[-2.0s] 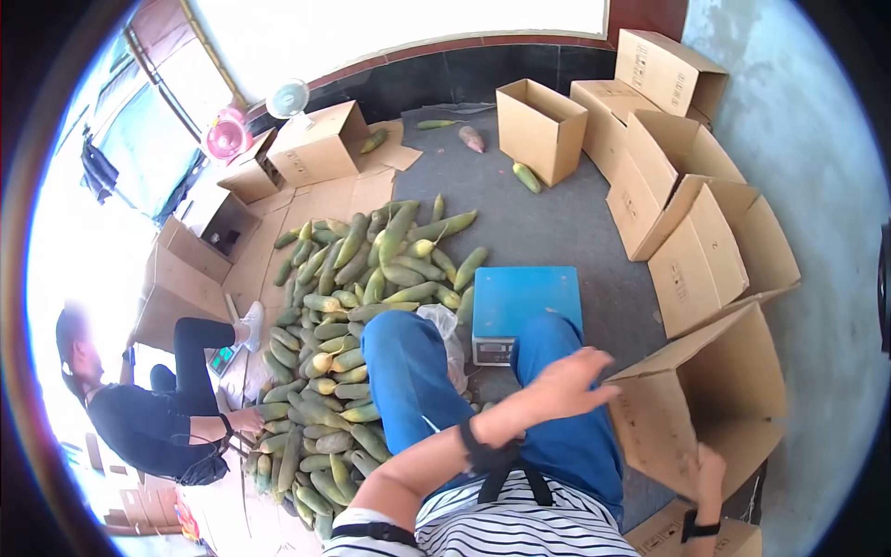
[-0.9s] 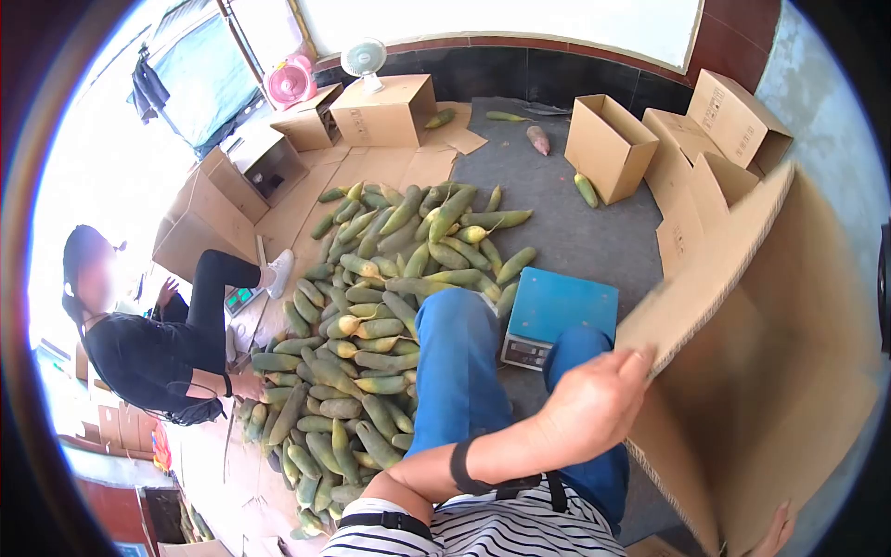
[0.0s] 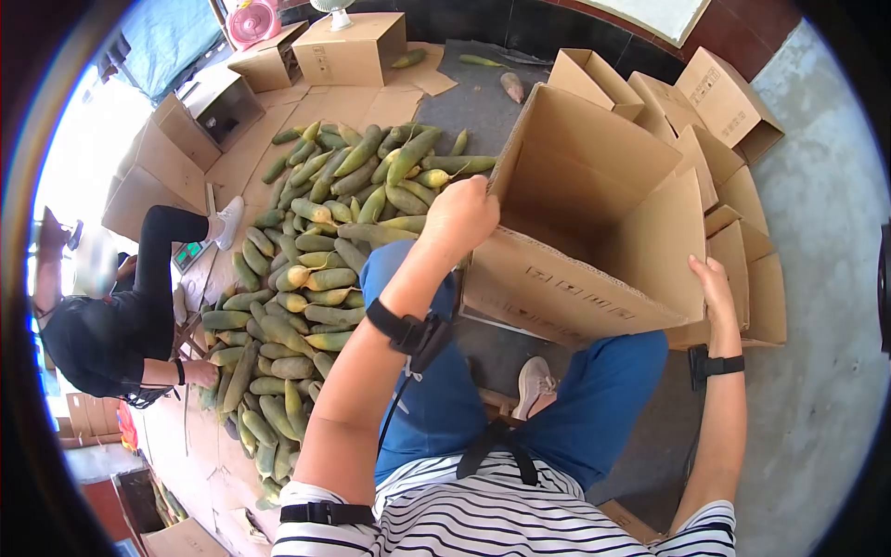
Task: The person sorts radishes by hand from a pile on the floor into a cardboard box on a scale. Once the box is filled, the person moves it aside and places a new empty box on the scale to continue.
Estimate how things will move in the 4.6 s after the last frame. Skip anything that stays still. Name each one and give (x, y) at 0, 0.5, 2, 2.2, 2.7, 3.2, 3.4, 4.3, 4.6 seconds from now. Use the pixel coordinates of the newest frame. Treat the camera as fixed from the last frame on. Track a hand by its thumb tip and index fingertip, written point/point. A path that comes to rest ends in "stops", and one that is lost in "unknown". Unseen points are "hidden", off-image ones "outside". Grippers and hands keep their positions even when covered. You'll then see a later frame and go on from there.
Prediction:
open cardboard box: (592, 223) (590, 224) (571, 218) stops
long dark green radish: hidden hidden (302, 395) (301, 398) (296, 374) (296, 374) (296, 374) (333, 363) (335, 370)
yellow-green radish: hidden hidden (294, 415) (294, 415) (295, 409) (303, 369) (343, 271) hidden hidden
left hand: (496, 193)/(478, 199) (374, 299)/(362, 286) (355, 420)/(344, 415) (353, 418)/(343, 424) (313, 433)/(296, 440) (317, 395)/(322, 395) (341, 340)/(320, 303) (353, 388)/(323, 380) (350, 398)/(326, 392)
right hand: (691, 256)/(683, 260) (696, 252)/(688, 253) (467, 321)/(497, 146) (330, 427)/(332, 247) (379, 334)/(365, 316) (411, 332)/(395, 319) (553, 296)/(553, 265) (606, 279)/(614, 268) (608, 276)/(617, 264)

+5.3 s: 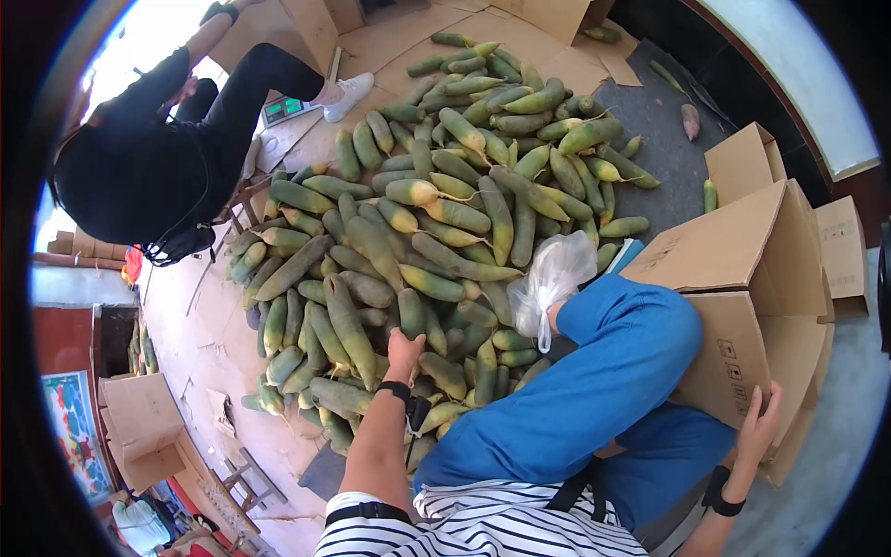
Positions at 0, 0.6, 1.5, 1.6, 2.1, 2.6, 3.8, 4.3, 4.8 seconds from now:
green radish: (411, 313) (529, 245) hidden hidden hidden hidden hidden hidden hidden
green radish: hidden hidden (454, 348) (454, 348) (470, 351) (489, 333) hidden hidden hidden
green radish: (433, 327) (433, 327) (433, 327) (433, 327) (433, 327) (433, 327) (431, 316) (558, 280) hidden
left hand: (423, 337)/(401, 331) (551, 295)/(525, 246) (437, 350)/(428, 340) (443, 358)/(436, 348) (477, 371)/(457, 357) (495, 344)/(488, 330) (451, 323)/(444, 330) (549, 352)/(541, 306) (585, 347)/(581, 318)

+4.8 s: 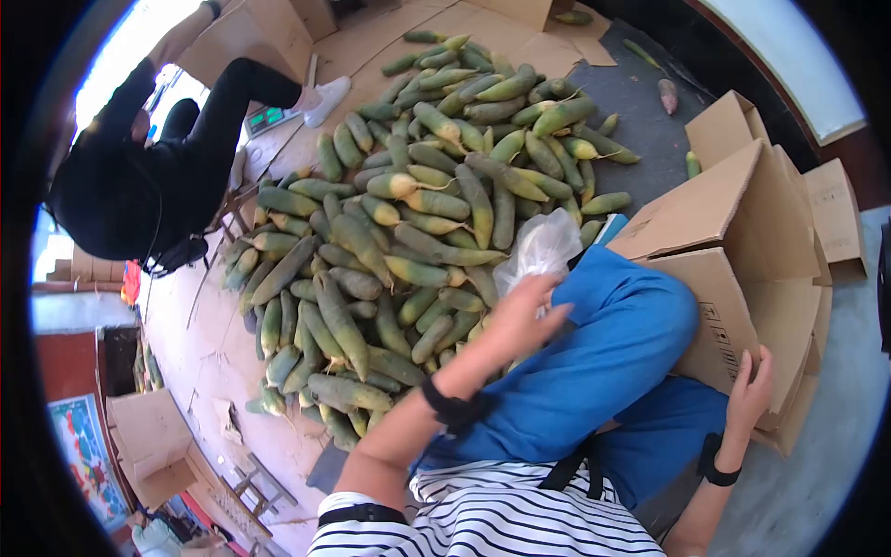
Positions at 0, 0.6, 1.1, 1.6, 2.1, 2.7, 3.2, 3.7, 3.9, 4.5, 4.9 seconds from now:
open cardboard box: (724, 272) (725, 272) (730, 274) (752, 296) (736, 281) (717, 267) (722, 267) (743, 276) stops
thick pale green radish: (348, 393) (344, 392) (369, 398) (772, 250) (739, 266) hidden hidden hidden hidden hidden hidden
green radish with yellow tip: (418, 273) (418, 273) (418, 273) hidden hidden (421, 270) (438, 272) (660, 209) (783, 260) hidden hidden
left hand: (560, 316)/(555, 287) (369, 385)/(369, 399) (364, 393)/(378, 391) (732, 320)/(756, 244) (693, 206)/(711, 174) (427, 290)/(428, 279) (445, 291)/(445, 273) (685, 244)/(643, 166) (768, 274)/(760, 216) (655, 337)/(683, 293) (656, 337)/(682, 294)
right hand: (749, 355)/(757, 348) (753, 351)/(761, 343) (752, 353)/(761, 345) (750, 358)/(760, 354) (746, 360)/(757, 353) (748, 348)/(758, 346) (747, 345)/(757, 344) (749, 345)/(761, 346) (752, 350)/(762, 351) (757, 348)/(768, 349) (674, 442)/(685, 425)

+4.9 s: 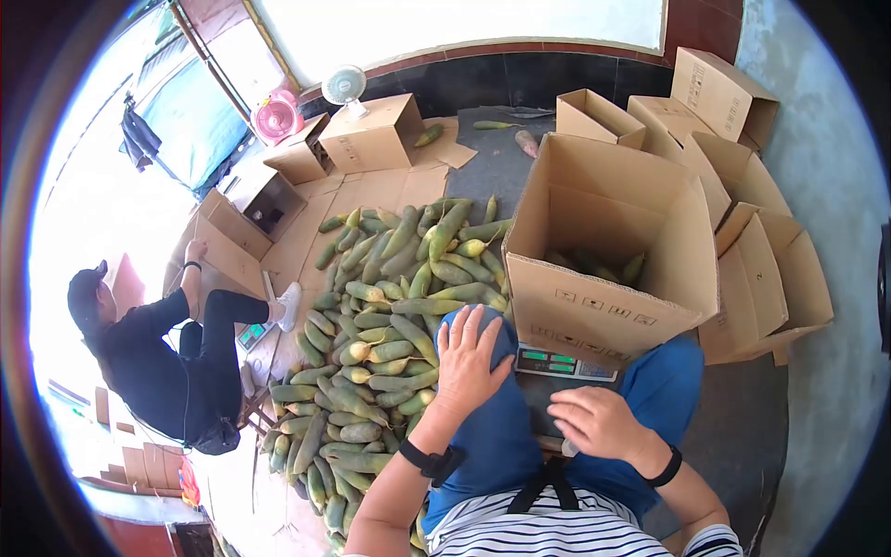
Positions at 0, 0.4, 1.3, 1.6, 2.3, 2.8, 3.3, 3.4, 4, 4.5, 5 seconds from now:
right hand: (561, 425)/(554, 407) outside (582, 441)/(582, 435) (572, 433)/(568, 422) (453, 283)/(428, 251) (533, 431)/(525, 405) (635, 353)/(624, 345) (598, 338)/(584, 326) (469, 402)/(456, 384) (471, 359)/(465, 342) (460, 353)/(455, 339)

